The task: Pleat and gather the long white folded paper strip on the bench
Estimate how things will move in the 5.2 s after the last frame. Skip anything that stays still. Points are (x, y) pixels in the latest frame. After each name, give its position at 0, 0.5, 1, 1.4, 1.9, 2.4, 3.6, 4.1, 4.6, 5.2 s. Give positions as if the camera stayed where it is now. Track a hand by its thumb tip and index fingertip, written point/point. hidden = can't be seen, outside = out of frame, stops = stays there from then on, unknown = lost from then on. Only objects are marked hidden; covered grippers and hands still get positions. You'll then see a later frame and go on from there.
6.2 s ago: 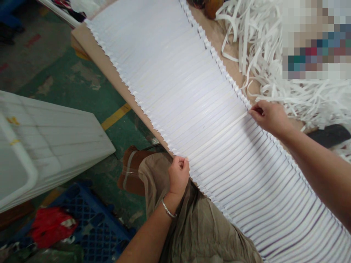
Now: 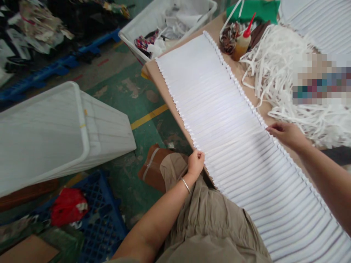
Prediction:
narrow white strip: (235, 141) (235, 138) (234, 136) (232, 136) (231, 136) (229, 137) hidden hidden hidden hidden
narrow white strip: hidden hidden hidden hidden hidden hidden (265, 168) (235, 145) (231, 134) (230, 132)
left hand: (203, 155)/(203, 157) (204, 152)/(203, 155) (204, 152)/(203, 155) (204, 151)/(203, 154) (204, 151)/(203, 154) (204, 150)/(203, 153) (257, 167)/(262, 167) (208, 154)/(208, 158) (203, 147)/(202, 151) (202, 147)/(202, 151)
right hand: (267, 130)/(269, 132) (265, 126)/(267, 128) (262, 125)/(265, 126) (260, 122)/(263, 123) (259, 121)/(261, 123) (256, 122)/(258, 123) (271, 169)/(272, 171) (262, 139)/(269, 145) (259, 123)/(260, 125) (257, 119)/(260, 121)

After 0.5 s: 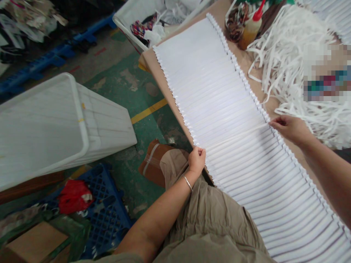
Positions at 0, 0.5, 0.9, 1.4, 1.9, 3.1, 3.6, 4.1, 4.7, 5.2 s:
narrow white strip: hidden hidden hidden hidden hidden (269, 171) (237, 145) (233, 133) (232, 131) (230, 131)
left hand: (204, 151)/(203, 153) (204, 150)/(203, 153) (204, 150)/(203, 153) (204, 149)/(203, 152) (205, 149)/(203, 151) (261, 170)/(266, 170) (209, 153)/(208, 157) (203, 146)/(202, 149) stops
right hand: (270, 125)/(273, 126) (268, 123)/(271, 124) (266, 120)/(269, 121) (264, 119)/(266, 121) (261, 119)/(263, 120) (276, 172)/(276, 175) (267, 139)/(274, 146) (264, 121)/(266, 124) (262, 117)/(265, 118) (258, 117)/(261, 118)

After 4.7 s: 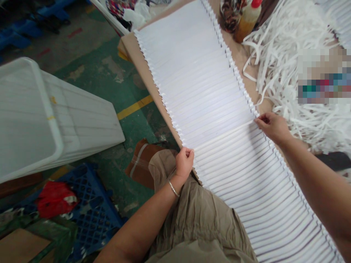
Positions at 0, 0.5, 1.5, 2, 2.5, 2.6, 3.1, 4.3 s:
narrow white strip: hidden hidden (265, 97) (270, 103) (247, 148) (254, 148) (233, 149) (222, 137)
left hand: (192, 151)/(191, 155) (192, 150)/(192, 155) (183, 170)/(182, 168) (189, 171)/(189, 169) (228, 187)/(230, 188) (218, 184)/(216, 191) (192, 178)/(193, 184) (188, 149)/(188, 152)
right hand: (256, 121)/(258, 123) (251, 121)/(254, 122) (268, 103)/(265, 101) (279, 110)/(276, 110) (231, 187)/(232, 189) (221, 184)/(223, 186) (257, 140)/(257, 141) (253, 130)/(255, 129)

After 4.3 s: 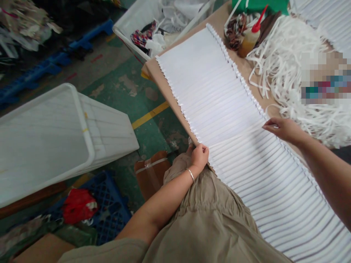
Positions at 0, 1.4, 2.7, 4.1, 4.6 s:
narrow white strip: hidden hidden (291, 144) (233, 130) (233, 129)
left hand: (206, 149)/(207, 152) (206, 147)/(205, 148) (238, 157)/(245, 156) (205, 145)/(204, 148) (205, 144)/(204, 147)
right hand: (264, 129)/(265, 128) (260, 118)/(261, 119) (290, 159)/(294, 164) (261, 118)/(265, 120) (259, 116)/(262, 117)

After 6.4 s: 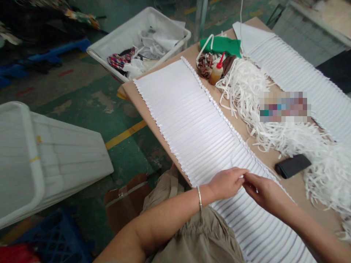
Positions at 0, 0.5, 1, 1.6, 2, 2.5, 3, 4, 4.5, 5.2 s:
narrow white strip: (239, 172) (215, 164) (210, 145) (208, 144) (207, 144) (205, 142) hidden hidden hidden hidden
narrow white strip: hidden hidden hidden hidden hidden (230, 104) (241, 134) (207, 144) (206, 140) (205, 140)
left hand: (243, 181)/(250, 180) (186, 172)/(187, 175) (184, 162)/(184, 165) (183, 161)/(183, 165) (183, 160)/(184, 164) (181, 162)/(180, 165) (215, 168)/(220, 165) (180, 160)/(181, 162) (182, 157)/(181, 160) (181, 156)/(181, 159)
right hand: (246, 186)/(249, 189) (242, 158)/(245, 161) (234, 132)/(237, 134) (230, 130)/(232, 131) (229, 130)/(230, 131) (231, 115)/(234, 115) (244, 155)/(246, 158) (231, 134)/(234, 135) (229, 126)/(232, 128) (226, 126)/(228, 128)

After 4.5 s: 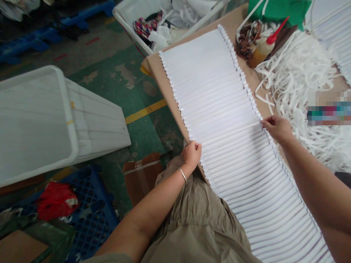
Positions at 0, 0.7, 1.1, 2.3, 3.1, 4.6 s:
narrow white strip: hidden hidden (265, 99) (240, 156) (230, 129) hidden
left hand: (200, 145)/(200, 149) (200, 145)/(200, 148) (198, 146)/(197, 148) (204, 158)/(205, 161) (199, 141)/(199, 145) (199, 143)/(198, 146)
right hand: (262, 123)/(265, 124) (257, 122)/(259, 123) (269, 112)/(271, 110) (276, 158)/(279, 163) (261, 119)/(262, 121) (277, 106)/(276, 110)

